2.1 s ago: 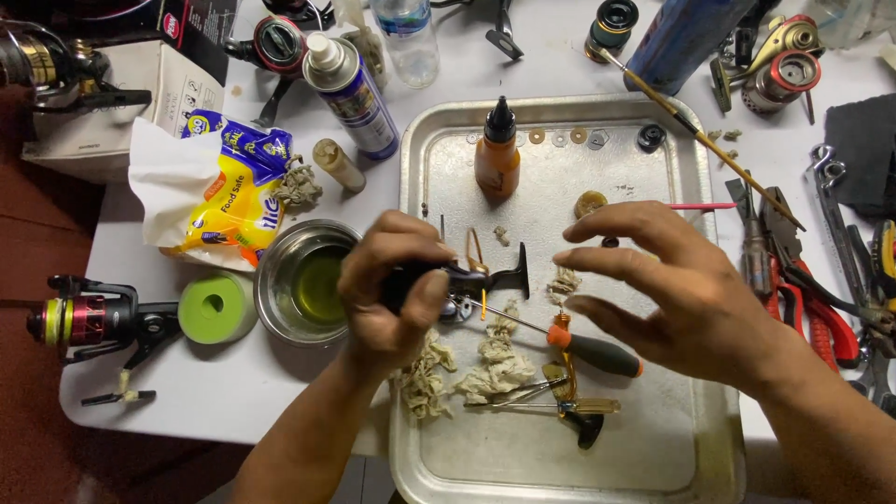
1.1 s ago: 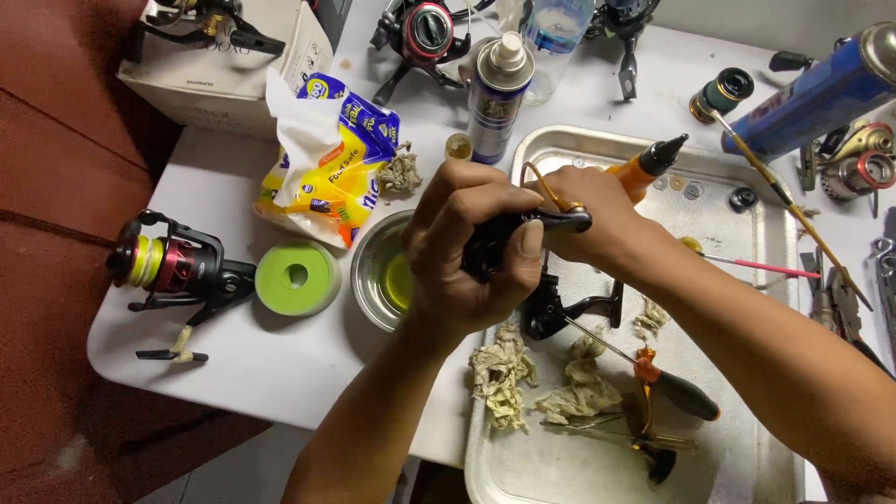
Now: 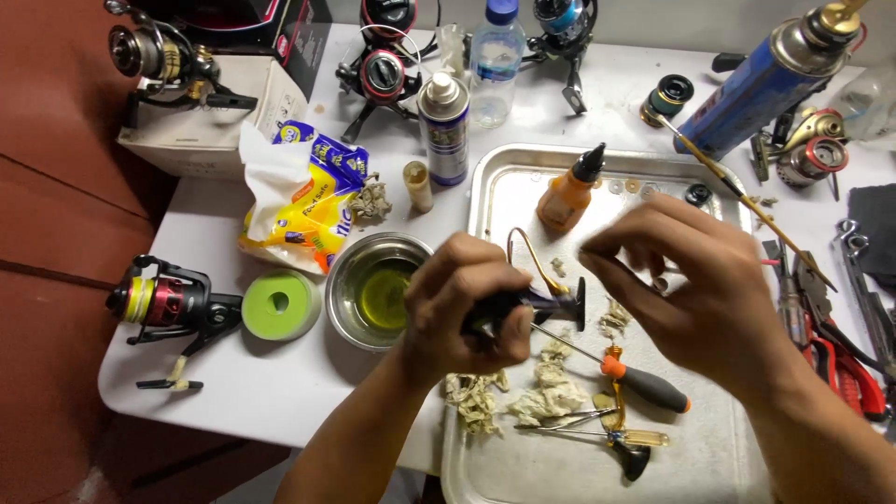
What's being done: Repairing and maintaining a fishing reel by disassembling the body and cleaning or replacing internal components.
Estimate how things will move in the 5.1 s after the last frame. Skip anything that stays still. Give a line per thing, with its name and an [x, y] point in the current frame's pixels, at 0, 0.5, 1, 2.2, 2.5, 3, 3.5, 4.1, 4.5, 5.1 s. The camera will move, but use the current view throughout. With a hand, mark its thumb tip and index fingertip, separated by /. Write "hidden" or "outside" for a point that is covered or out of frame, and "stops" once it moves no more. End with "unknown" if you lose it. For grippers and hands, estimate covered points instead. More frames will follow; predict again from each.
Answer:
black reel rotor: [493, 314] [579, 363] [581, 360] [586, 382] [590, 382] [595, 380] [596, 381] [590, 378] [591, 373] [594, 364]
gold bail wire with black arm: [524, 242] [595, 285] [592, 284] [593, 290] [591, 289] [597, 291] [599, 293] [593, 288] [594, 289] [601, 292]
left hand: [524, 306]/[520, 277] [609, 366]/[608, 337] [607, 362]/[606, 338] [620, 371]/[618, 349] [621, 365]/[618, 350] [624, 366]/[622, 341] [624, 364]/[622, 343] [618, 354]/[621, 336] [617, 347]/[616, 334] [626, 361]/[620, 334]
right hand: [580, 260]/[588, 254] [625, 361]/[625, 346] [630, 367]/[629, 353] [629, 370]/[634, 363] [635, 372]/[635, 362] [627, 361]/[633, 354] [634, 367]/[627, 352] [627, 361]/[630, 348] [622, 356]/[631, 346] [638, 361]/[636, 341]

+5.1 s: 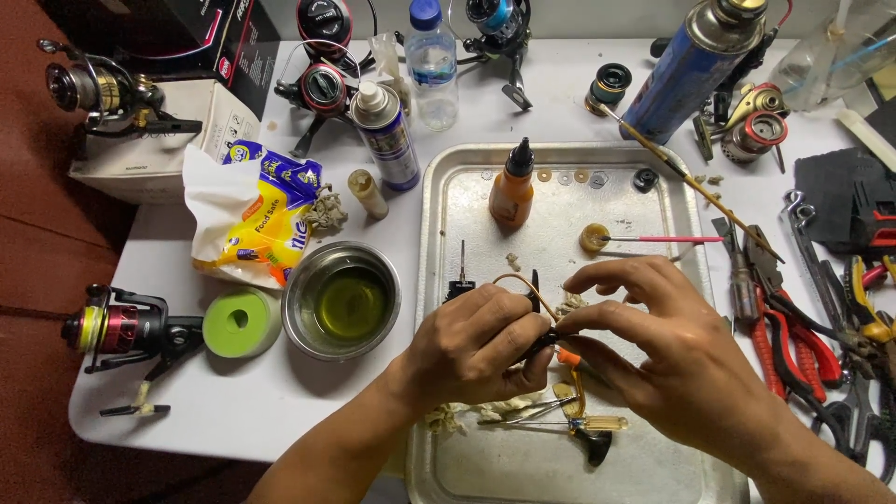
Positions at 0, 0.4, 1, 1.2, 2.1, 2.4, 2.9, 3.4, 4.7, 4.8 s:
black reel rotor: [521, 353] [527, 361] [531, 363] [530, 362] [503, 332] [494, 327] [477, 307] [494, 330] [522, 360] [518, 356]
gold bail wire with black arm: [526, 281] [531, 287] [537, 293] [537, 294] [543, 297] [527, 275] [515, 280] [540, 357] [539, 417] [540, 414]
orange and black screwdriver: [574, 360] [574, 360] [574, 360] [574, 360] [574, 360] [582, 361] [582, 357] [802, 279] [733, 342] [746, 331]
left hand: [551, 347]/[544, 322] [554, 354]/[550, 327] [551, 359]/[551, 336] [550, 362]/[546, 338] [547, 352]/[546, 330] [530, 323]/[521, 302] [506, 305]/[501, 280] [533, 338]/[538, 321] [556, 392]/[561, 380] [555, 386]/[555, 375]
right hand: [567, 346]/[564, 327] [565, 350]/[563, 334] [560, 347]/[571, 326] [564, 348]/[574, 321] [580, 321]/[579, 287] [598, 368]/[637, 362] [582, 377]/[603, 355] [800, 304]/[782, 255] [781, 359]/[736, 320] [794, 347]/[751, 303]

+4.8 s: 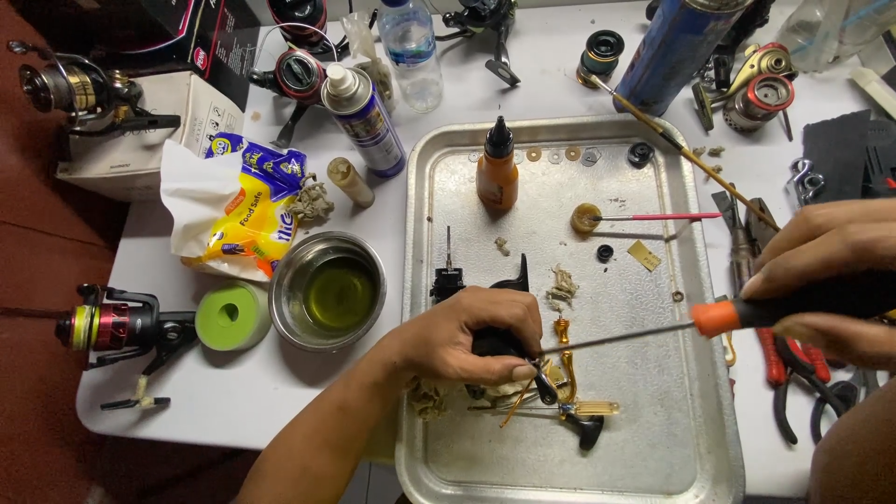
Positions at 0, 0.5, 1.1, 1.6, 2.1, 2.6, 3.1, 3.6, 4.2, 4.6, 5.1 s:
black reel rotor: [496, 344] [440, 313] [480, 338] [501, 324] [480, 301] [484, 303] [489, 305] [478, 295] [454, 268] [464, 282] [456, 276]
gold bail wire with black arm: [517, 403] [473, 371] [532, 315] [528, 287] [513, 267] [511, 259] [526, 264] [517, 314] [526, 289] [531, 296] [541, 282]
orange and black screwdriver: [735, 314] [562, 315] [578, 395] stops
left hand: [532, 375]/[533, 363] [468, 326]/[480, 314] [524, 351]/[527, 324] [538, 330]/[527, 308] [518, 304]/[505, 277] [518, 300]/[503, 276] [514, 307]/[507, 274] [511, 304]/[500, 270] [476, 256]/[472, 240] [460, 249]/[463, 225] [436, 231]/[451, 223]
right hand: [785, 329]/[740, 283] [581, 332]/[561, 305] [549, 326]/[552, 322] [538, 317]/[547, 309] [616, 290]/[625, 300] [534, 300]/[526, 276] [537, 305]/[525, 271] [533, 290]/[519, 264] [561, 271]/[566, 248] [577, 271]/[607, 272] [576, 261]/[607, 271]

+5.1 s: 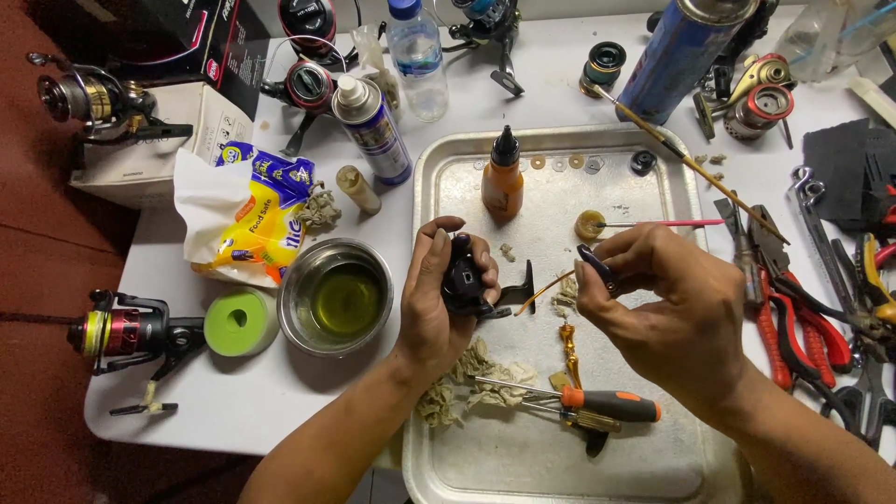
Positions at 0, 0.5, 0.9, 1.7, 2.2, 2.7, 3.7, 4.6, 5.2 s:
black reel rotor: [463, 281] [466, 281] [471, 283] [483, 274] [484, 274] [481, 275] [511, 295] [492, 303] [485, 298]
gold bail wire with black arm: [547, 287] [550, 284] [556, 281] [580, 269] [581, 270] [575, 262] [567, 302] [527, 303] [532, 304]
left hand: [443, 238]/[458, 230] [447, 238]/[461, 232] [454, 243]/[465, 233] [531, 307]/[440, 188] [532, 302]/[450, 192] [531, 299]/[455, 200] [548, 342]/[511, 228] [509, 309]/[500, 261] [498, 306]/[490, 254]
right hand: [582, 266]/[613, 276] [579, 268]/[610, 272] [586, 261]/[616, 265] [618, 244]/[652, 264] [614, 236]/[640, 248] [602, 231]/[626, 240] [559, 277]/[575, 260] [542, 290]/[533, 260] [550, 285]/[548, 256]

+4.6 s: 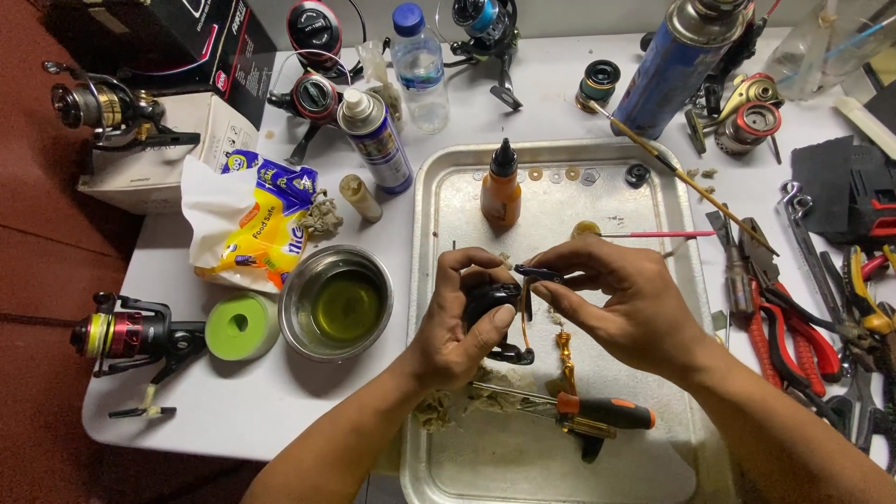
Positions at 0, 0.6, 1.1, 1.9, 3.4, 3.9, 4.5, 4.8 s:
black reel rotor: [490, 308] [483, 303] [500, 299] [502, 303] [500, 348] [495, 312] [402, 259] [382, 250]
gold bail wire with black arm: [524, 308] [529, 309] [537, 310] [533, 319] [527, 298] [524, 278] [450, 244] [428, 226]
left hand: [507, 314]/[498, 267] [496, 310]/[489, 260] [508, 313]/[511, 251] [512, 323]/[517, 260] [525, 356]/[506, 328] [524, 306]/[528, 301] [406, 236]/[415, 231] [354, 230]/[379, 225]
right hand: [538, 296]/[530, 266] [547, 291]/[544, 262] [546, 269]/[533, 255] [547, 266]/[531, 252] [552, 352]/[524, 332] [536, 319]/[548, 302] [551, 350]/[540, 333] [583, 291]/[590, 269]

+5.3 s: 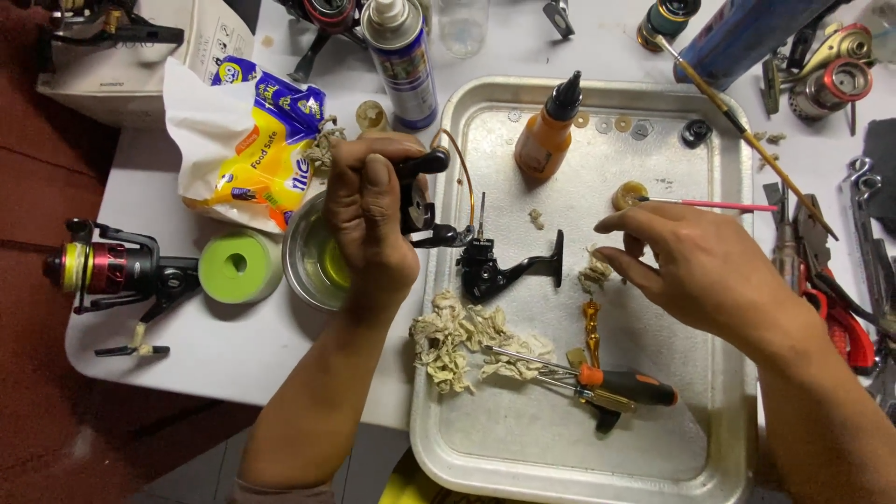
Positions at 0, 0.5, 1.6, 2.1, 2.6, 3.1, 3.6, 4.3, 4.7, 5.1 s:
black reel rotor: [409, 196] [379, 178] [547, 293] [529, 268] stops
gold bail wire with black arm: [463, 164] [435, 136] [596, 257] [574, 226] [569, 227] [570, 227] [570, 225] stops
metal tweezers: [556, 372] [556, 372] [556, 372] [556, 372] [556, 372] [619, 321] [686, 267] [657, 284] [645, 290] [644, 285]
small screwdriver with clear yellow handle: [595, 398] [595, 398] [595, 398] [595, 398] [575, 406] [555, 415] [590, 404] stops
left hand: [377, 165]/[404, 161] [321, 151]/[367, 142] [589, 303]/[592, 279] [569, 274]/[562, 246] [568, 272]/[560, 247] [570, 275]/[562, 251] [571, 272]/[561, 248] [576, 277]/[568, 250] stops
right hand: [598, 260]/[601, 231] [620, 253]/[621, 224] [629, 285]/[638, 275] [632, 292]/[645, 268] [581, 390]/[566, 366] [549, 396]/[562, 383] [699, 286]/[673, 247] [662, 298]/[660, 279] [645, 307]/[658, 290] [645, 299]/[658, 288]

